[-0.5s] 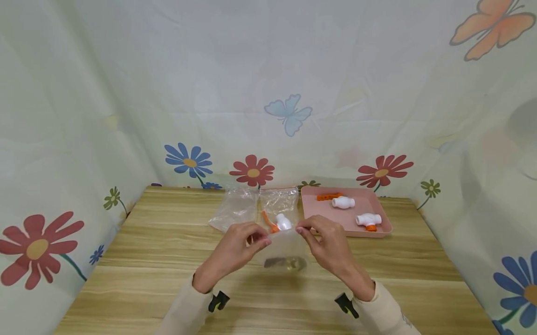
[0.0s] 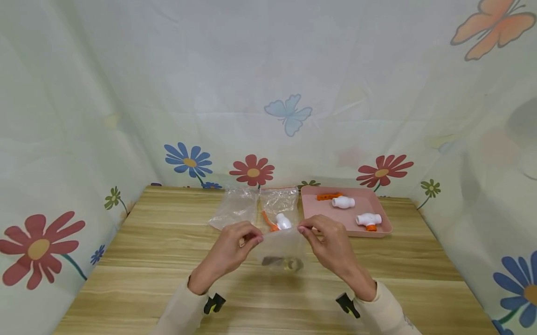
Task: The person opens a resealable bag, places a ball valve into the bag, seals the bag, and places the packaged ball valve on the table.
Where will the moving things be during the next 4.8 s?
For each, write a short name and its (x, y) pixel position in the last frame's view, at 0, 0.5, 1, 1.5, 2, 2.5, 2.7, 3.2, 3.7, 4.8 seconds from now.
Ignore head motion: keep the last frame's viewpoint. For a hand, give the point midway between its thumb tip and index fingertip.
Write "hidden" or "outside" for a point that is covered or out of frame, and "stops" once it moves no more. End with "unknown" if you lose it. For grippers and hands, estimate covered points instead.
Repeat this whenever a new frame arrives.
left hand: (268, 239) (262, 242) (257, 242) (260, 240) (261, 242) (263, 242) (263, 241) (267, 240) (268, 239) (273, 239)

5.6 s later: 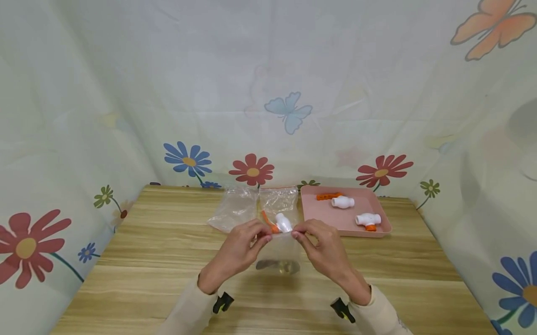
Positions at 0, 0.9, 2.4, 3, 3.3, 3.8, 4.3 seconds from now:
clear resealable bag containing a metal ball valve: (279, 256) (284, 254) (284, 248) (281, 248) (282, 250) (282, 246) (281, 240)
left hand: (277, 236) (273, 240) (261, 239) (260, 228) (262, 230) (263, 223) (265, 212)
right hand: (297, 232) (303, 228) (311, 223) (314, 225) (313, 227) (311, 219) (309, 209)

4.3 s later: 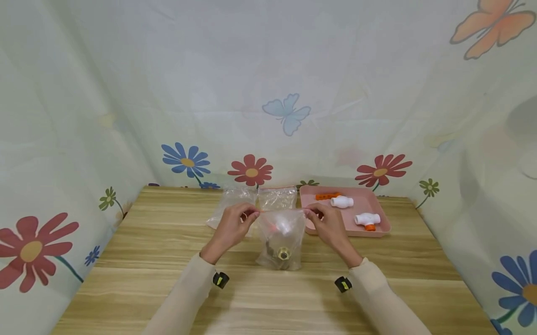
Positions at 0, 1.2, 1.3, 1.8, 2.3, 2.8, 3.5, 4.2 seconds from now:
clear resealable bag containing a metal ball valve: (280, 241) (278, 233) stops
left hand: (264, 213) (263, 203) (263, 203) (263, 202) (264, 199) (261, 194) (254, 203) (249, 214)
right hand: (308, 209) (304, 200) (304, 201) (301, 197) (301, 198) (299, 192) (291, 198) (281, 218)

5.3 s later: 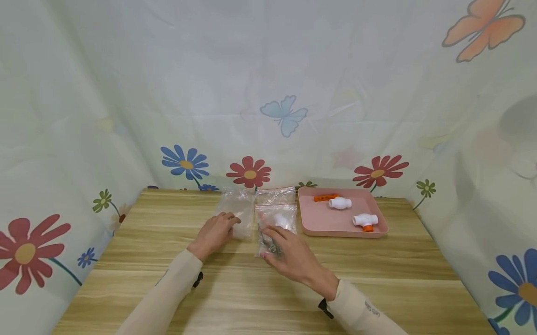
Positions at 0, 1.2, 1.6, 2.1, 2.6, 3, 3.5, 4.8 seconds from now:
empty clear resealable bag: (235, 212) (236, 210) (239, 208) (250, 206) (266, 205) (273, 208) (276, 204) (276, 202)
left hand: (241, 223) (242, 209) (244, 206) (252, 203) (267, 205) (274, 208) (274, 210) (285, 219)
right hand: (265, 240) (269, 230) (271, 227) (280, 218) (278, 215) (283, 215) (287, 216) (296, 220)

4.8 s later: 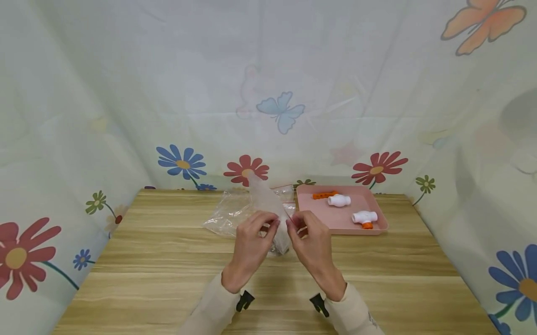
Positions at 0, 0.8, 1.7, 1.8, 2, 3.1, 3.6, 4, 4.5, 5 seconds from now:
empty clear resealable bag: (269, 205) (280, 207) (280, 208) (280, 208) (278, 211) (265, 234) (261, 234) stops
left hand: (283, 219) (271, 216) (267, 213) (268, 213) (269, 213) (264, 213) (260, 211) stops
right hand: (293, 220) (307, 217) (310, 214) (307, 214) (303, 214) (289, 221) (295, 217) (308, 204) (320, 194) (318, 192)

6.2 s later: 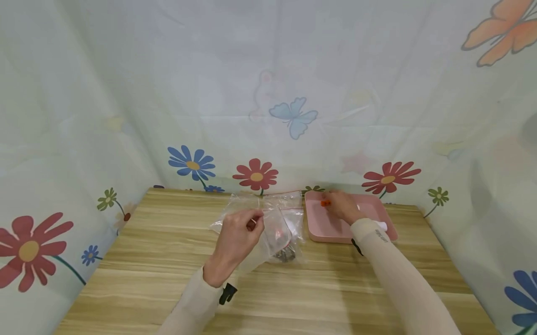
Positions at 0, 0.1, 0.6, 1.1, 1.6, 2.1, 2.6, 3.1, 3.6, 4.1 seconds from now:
right hand: (326, 201) (326, 201) (324, 204) (328, 209) (337, 209) (341, 197) (344, 196) (345, 193) (346, 189) (343, 185)

